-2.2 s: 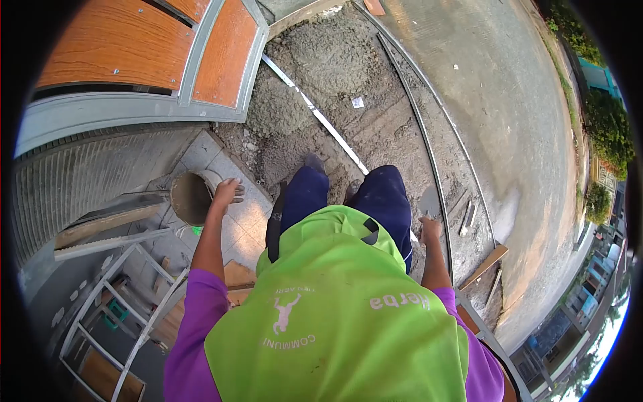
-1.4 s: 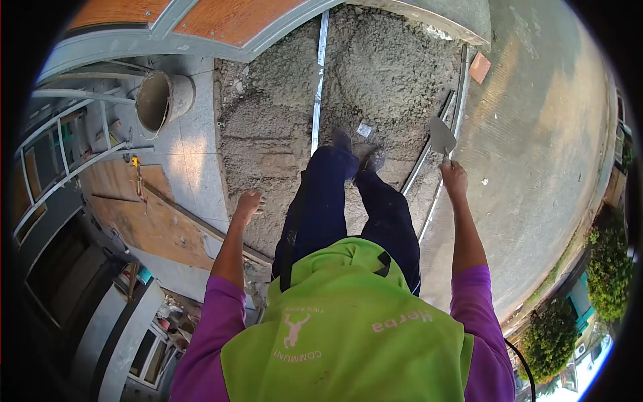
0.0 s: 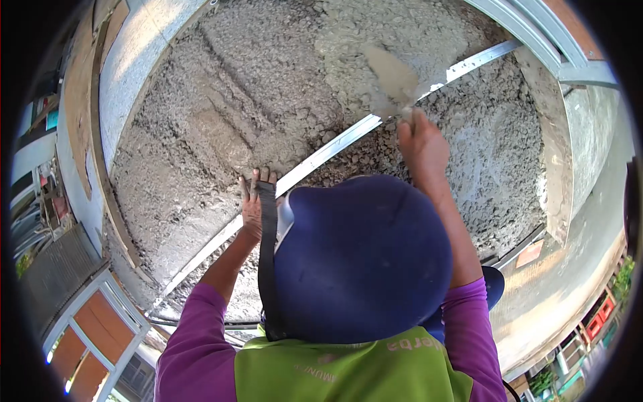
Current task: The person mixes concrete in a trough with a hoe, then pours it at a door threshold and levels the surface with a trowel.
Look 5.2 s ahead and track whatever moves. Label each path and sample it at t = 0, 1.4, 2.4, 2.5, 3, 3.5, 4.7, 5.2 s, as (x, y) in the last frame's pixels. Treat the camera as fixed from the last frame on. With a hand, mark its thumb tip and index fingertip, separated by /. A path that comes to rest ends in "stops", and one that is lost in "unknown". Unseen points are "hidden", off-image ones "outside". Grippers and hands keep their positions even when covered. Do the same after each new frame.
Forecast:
steel pointed trowel: (396, 82) (411, 95) (418, 103) (419, 104) (406, 110) (366, 92) (360, 106) (360, 112)
left hand: (279, 196)/(270, 173) (307, 147)/(325, 140) (310, 142)/(324, 137) (313, 143)/(323, 135) (304, 79)/(302, 64) (287, 189)/(282, 170) (275, 199)/(272, 185) (276, 199)/(272, 186)
right hand: (407, 121)/(415, 120) (428, 144)/(437, 127) (421, 147)/(434, 142) (424, 147)/(436, 142) (414, 151)/(421, 151) (387, 132)/(394, 117) (394, 142)/(395, 125) (395, 148)/(398, 134)

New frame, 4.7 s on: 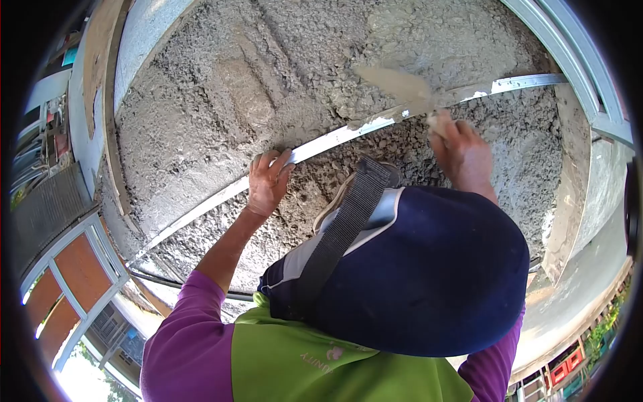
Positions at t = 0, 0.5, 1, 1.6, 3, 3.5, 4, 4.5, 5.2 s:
steel pointed trowel: (407, 89) (406, 95) (433, 66) (340, 108) (376, 91) (428, 64) (490, 51) (511, 59) (548, 76)
left hand: (290, 167)/(290, 151) (290, 167)/(290, 152) (291, 168)/(290, 152) (290, 166)/(290, 151) (291, 168)/(291, 154) (297, 168)/(297, 152) (301, 164)/(301, 148) (306, 156)/(306, 138) (309, 155)/(310, 136)
right hand: (434, 136)/(439, 119) (434, 143)/(440, 129) (449, 111)/(458, 102) (369, 152)/(376, 130) (401, 135)/(411, 122) (443, 112)/(452, 105) (492, 94)/(497, 98) (515, 100)/(519, 105) (544, 99)/(544, 106)

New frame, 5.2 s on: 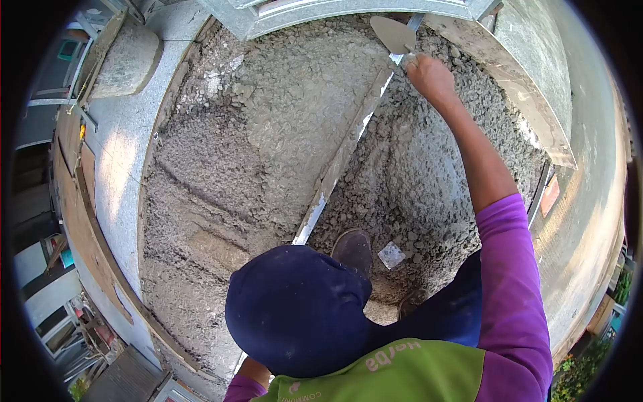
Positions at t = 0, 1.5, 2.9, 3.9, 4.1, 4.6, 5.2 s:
steel pointed trowel: (396, 38) (493, 109) (500, 151) (415, 151) (420, 132) (355, 163) (494, 124)
left hand: (290, 266)/(280, 254) (296, 255)/(284, 240) (300, 249)/(287, 232) (305, 248)/(291, 227) (305, 246)/(292, 225) (306, 248)/(291, 226) (301, 244)/(287, 221)
right hand: (411, 63)/(418, 66) (484, 129)/(491, 136) (487, 168)/(490, 175) (420, 193)/(427, 190) (432, 166)/(438, 166) (385, 191)/(392, 183) (477, 138)/(477, 144)

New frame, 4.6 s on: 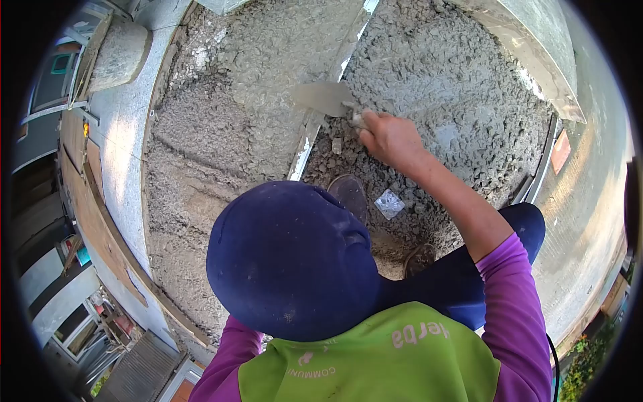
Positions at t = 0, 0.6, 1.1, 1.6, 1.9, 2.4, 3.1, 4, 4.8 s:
steel pointed trowel: (331, 99) (482, 59) (430, 25) (484, 100) (431, 52) (412, 34) (354, 35) (390, 41) (380, 115)
left hand: (294, 197)/(277, 174) (290, 193)/(273, 170) (249, 187)/(229, 166) (244, 192)/(225, 172) (269, 193)/(258, 172) (279, 202)/(269, 181) (284, 210)/(275, 191) (290, 215)/(281, 196) (285, 211)/(285, 197)
right hand: (365, 125)/(373, 117) (467, 75)/(469, 82) (422, 50)/(428, 57) (463, 115)/(466, 123) (409, 66)/(415, 74) (406, 65)/(414, 66) (384, 62)/(389, 61) (416, 73)/(421, 76) (393, 160)/(399, 151)

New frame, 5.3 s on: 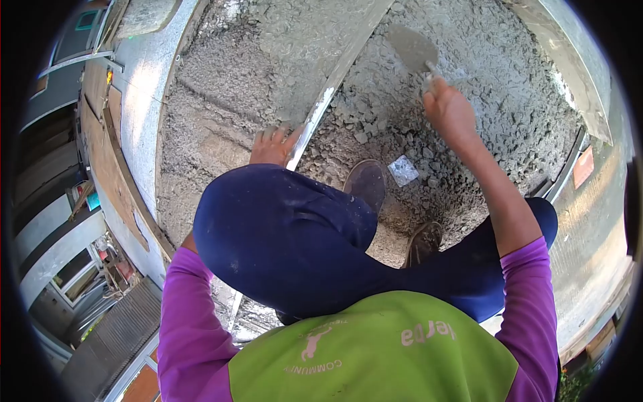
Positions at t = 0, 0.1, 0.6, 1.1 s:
steel pointed trowel: (416, 51) (448, 45) (496, 108) (397, 94)
left hand: (289, 151)/(302, 127) (287, 151)/(304, 121) (306, 159)/(311, 115) (290, 151)/(313, 115)
right hand: (432, 94)/(437, 89) (457, 86)/(464, 83) (479, 134)/(481, 140) (398, 136)/(407, 123)

